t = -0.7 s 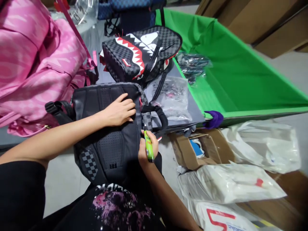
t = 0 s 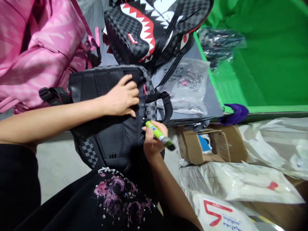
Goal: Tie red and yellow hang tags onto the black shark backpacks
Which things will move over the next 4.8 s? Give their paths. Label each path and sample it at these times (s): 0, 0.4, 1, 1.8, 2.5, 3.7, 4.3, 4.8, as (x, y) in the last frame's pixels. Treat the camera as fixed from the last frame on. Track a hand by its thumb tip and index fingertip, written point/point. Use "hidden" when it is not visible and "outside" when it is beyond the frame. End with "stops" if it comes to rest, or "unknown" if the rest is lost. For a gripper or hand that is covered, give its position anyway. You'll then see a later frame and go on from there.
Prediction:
black checkered shark backpack: (113, 116) (107, 112) (110, 112) (104, 126) (105, 117) (84, 161) (120, 140) (117, 143)
lime green marker pen: (159, 135) (154, 117) (150, 116) (148, 117) (149, 118) (119, 190) (118, 151) (122, 134)
left hand: (136, 112)/(132, 103) (133, 115)/(131, 113) (131, 112)/(130, 114) (132, 112)/(129, 114) (132, 114)/(130, 115) (106, 142)/(98, 138) (111, 118)/(115, 96) (113, 123)/(124, 103)
right hand: (148, 125)/(150, 120) (143, 113)/(142, 117) (139, 112)/(140, 115) (139, 113)/(139, 114) (141, 113)/(140, 117) (109, 156)/(87, 155) (111, 147)/(106, 142) (115, 135)/(113, 129)

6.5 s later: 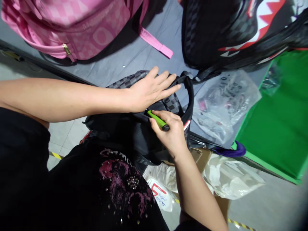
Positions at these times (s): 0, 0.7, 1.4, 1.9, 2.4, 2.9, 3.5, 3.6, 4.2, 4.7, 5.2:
black checkered shark backpack: (140, 122) (139, 121) (139, 121) (141, 130) (141, 135) (141, 134) (147, 134) (143, 132) (138, 127) stops
lime green marker pen: (158, 121) (155, 121) (155, 120) (156, 122) (143, 117) (143, 117) (147, 119) (146, 118) (140, 115) stops
left hand: (158, 102)/(180, 83) (154, 101)/(182, 85) (154, 100)/(186, 85) (136, 107)/(174, 80) (129, 102)/(162, 79) (127, 103)/(162, 80) (124, 97)/(150, 65) (122, 96)/(149, 64) (125, 95)/(148, 63) (127, 97)/(149, 62) (127, 97)/(149, 62)
right hand: (152, 118)/(151, 113) (151, 116)/(150, 113) (151, 116)/(149, 113) (153, 116)/(150, 114) (139, 113)/(138, 111) (139, 112)/(138, 111) (143, 114)/(142, 113) (142, 115)/(143, 114) (134, 110)/(134, 110) stops

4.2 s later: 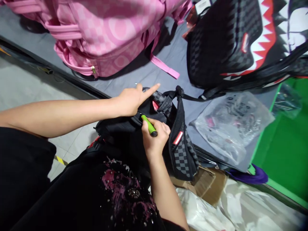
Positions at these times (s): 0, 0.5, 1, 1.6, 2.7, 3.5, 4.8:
black checkered shark backpack: (147, 136) (147, 134) (147, 134) (145, 133) (146, 134) (142, 133) (157, 139)
lime green marker pen: (149, 125) (149, 126) (149, 125) (146, 123) (147, 125) (148, 123) (242, 170)
left hand: (137, 107)/(159, 83) (138, 108)/(159, 82) (138, 109)/(159, 82) (138, 108)/(159, 84) (138, 107)/(159, 83) (141, 108)/(158, 82) (146, 104)/(157, 82)
right hand: (144, 120)/(144, 120) (144, 120)/(144, 119) (144, 120)/(143, 119) (141, 123)/(141, 118) (143, 122)/(142, 117) (145, 122)/(143, 118) (248, 166)/(241, 154)

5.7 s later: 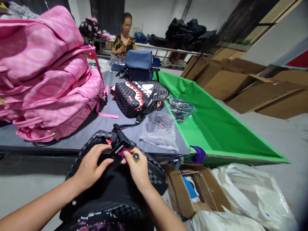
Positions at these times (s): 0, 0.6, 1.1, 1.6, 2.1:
black checkered shark backpack: (116, 180) (105, 173) (102, 177) (100, 173) (110, 163)
lime green marker pen: (136, 157) (103, 154) (104, 153) (98, 151) (134, 148)
left hand: (110, 159)/(111, 149) (93, 156)/(85, 140) (94, 158)/(87, 142) (93, 158)/(87, 141) (91, 155)/(88, 144)
right hand: (125, 151)/(124, 156) (106, 152)/(103, 153) (107, 150)/(103, 150) (96, 152)/(94, 152) (121, 153)/(119, 154)

